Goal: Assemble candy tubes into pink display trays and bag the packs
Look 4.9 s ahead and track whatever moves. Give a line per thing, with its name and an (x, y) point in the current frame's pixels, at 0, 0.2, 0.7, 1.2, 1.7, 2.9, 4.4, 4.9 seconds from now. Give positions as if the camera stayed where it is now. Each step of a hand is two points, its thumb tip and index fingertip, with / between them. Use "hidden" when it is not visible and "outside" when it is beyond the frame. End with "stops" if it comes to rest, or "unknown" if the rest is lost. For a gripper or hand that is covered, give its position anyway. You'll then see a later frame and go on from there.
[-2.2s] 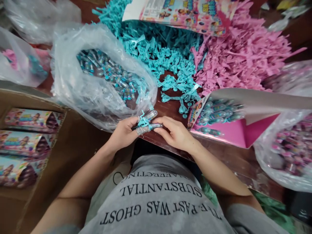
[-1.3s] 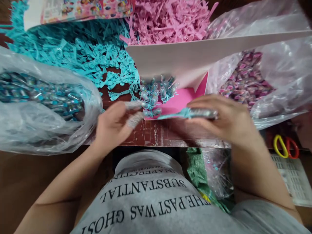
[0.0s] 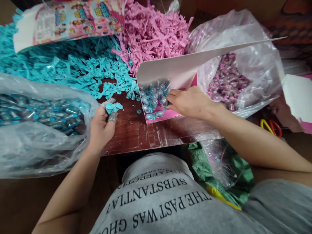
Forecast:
blue plastic candy holder: (113, 107) (114, 111) (117, 132) (78, 156) (58, 155) (58, 150) (174, 125) (170, 109)
left hand: (116, 113)/(115, 102) (120, 116)/(117, 107) (122, 135)/(122, 129) (86, 154)/(95, 152) (70, 155)/(76, 156) (74, 147)/(75, 143) (155, 134)/(143, 115) (144, 101)/(145, 89)
right hand: (166, 104)/(168, 99) (163, 104)/(166, 100) (165, 106)/(166, 102) (72, 126)/(70, 125) (60, 147)/(55, 143) (77, 130)/(76, 125) (179, 130)/(175, 121) (175, 111)/(178, 111)

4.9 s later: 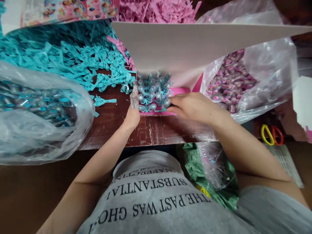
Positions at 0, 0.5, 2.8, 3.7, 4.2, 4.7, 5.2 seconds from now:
pink display box with raised lid: (168, 84) (168, 81) (177, 82) stops
pink plastic candy holder: hidden hidden hidden hidden (115, 50) (138, 120) (180, 124)
left hand: (135, 96)/(139, 83) (152, 107)/(137, 81) (125, 68)/(122, 66) (147, 14)/(152, 11) (123, 70)/(119, 76) (131, 121)/(124, 118) (181, 129)/(180, 127)
right hand: (167, 109)/(171, 110) (161, 108)/(163, 105) (213, 92)/(217, 85) (216, 92)/(216, 86) (213, 96)/(214, 91) unknown

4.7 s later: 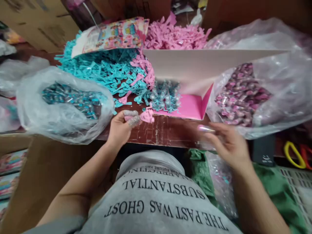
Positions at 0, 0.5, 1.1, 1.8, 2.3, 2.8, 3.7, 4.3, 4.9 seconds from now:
pink plastic candy holder: (146, 116) (181, 127) (190, 131) (190, 122) (190, 124) (196, 121) (186, 86) (184, 89) (184, 89)
clear candy tube with pink cap: hidden (198, 127) (200, 130) (201, 116) (204, 118) hidden hidden hidden hidden
left hand: (141, 116)/(136, 114) (183, 130)/(183, 128) (187, 128)/(194, 129) (200, 126)/(198, 124) (197, 126)/(196, 125) (203, 118)/(193, 120) (174, 89)/(181, 87) (179, 79)/(184, 80) (172, 76)/(174, 79)

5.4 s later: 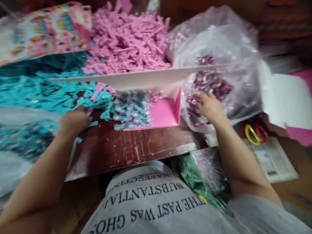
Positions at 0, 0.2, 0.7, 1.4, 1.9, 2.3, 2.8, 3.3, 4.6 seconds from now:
pink plastic candy holder: (89, 112) (104, 117) (161, 138) (173, 148) (178, 139) (178, 133) (178, 132) (176, 139) (167, 96)
clear candy tube with pink cap: hidden (209, 100) (175, 136) (183, 146) (185, 139) (185, 125) (185, 123) (189, 134) hidden
right hand: (197, 103)/(196, 98) (207, 102)/(204, 98) (179, 142)/(176, 134) (187, 148)/(184, 144) (187, 140)/(187, 143) (200, 112)/(201, 109) (193, 138)/(188, 130) (190, 145)/(187, 143) (172, 94)/(176, 94)

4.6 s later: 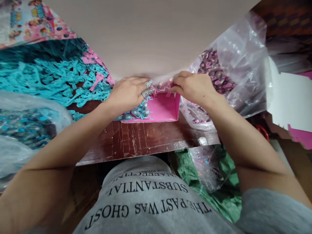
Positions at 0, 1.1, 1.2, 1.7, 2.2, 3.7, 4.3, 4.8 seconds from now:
pink plastic candy holder: (97, 80) (97, 80) (97, 80) (95, 75) hidden (164, 131) (165, 133) (176, 136)
clear candy tube with pink cap: hidden hidden hidden hidden (189, 121) (172, 124) (175, 128) (191, 132)
left hand: (144, 91)/(151, 84) (160, 83)/(162, 87) (151, 82)/(154, 85) (103, 74)/(93, 77) unknown
right hand: (170, 87)/(174, 88) (180, 84)/(181, 76) (188, 85)/(191, 74) (198, 100)/(198, 98) (188, 125)/(189, 111) (196, 110)/(195, 104) (180, 136)/(179, 141) (180, 138)/(173, 131)

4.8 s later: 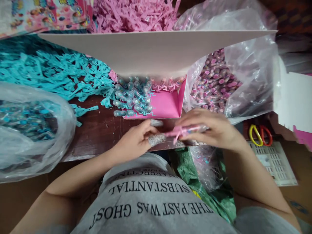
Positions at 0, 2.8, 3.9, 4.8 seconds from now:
pink plastic candy holder: (179, 132) (159, 87) (161, 90) (159, 90)
pink plastic candy holder: hidden (107, 124) (152, 137) (159, 131)
left hand: (161, 139)/(160, 134) (99, 128)/(93, 125) (152, 87)/(155, 87) (152, 135)/(159, 129)
right hand: (183, 135)/(177, 127) (156, 93)/(159, 88) (167, 87)/(163, 82) (204, 100)/(204, 93)

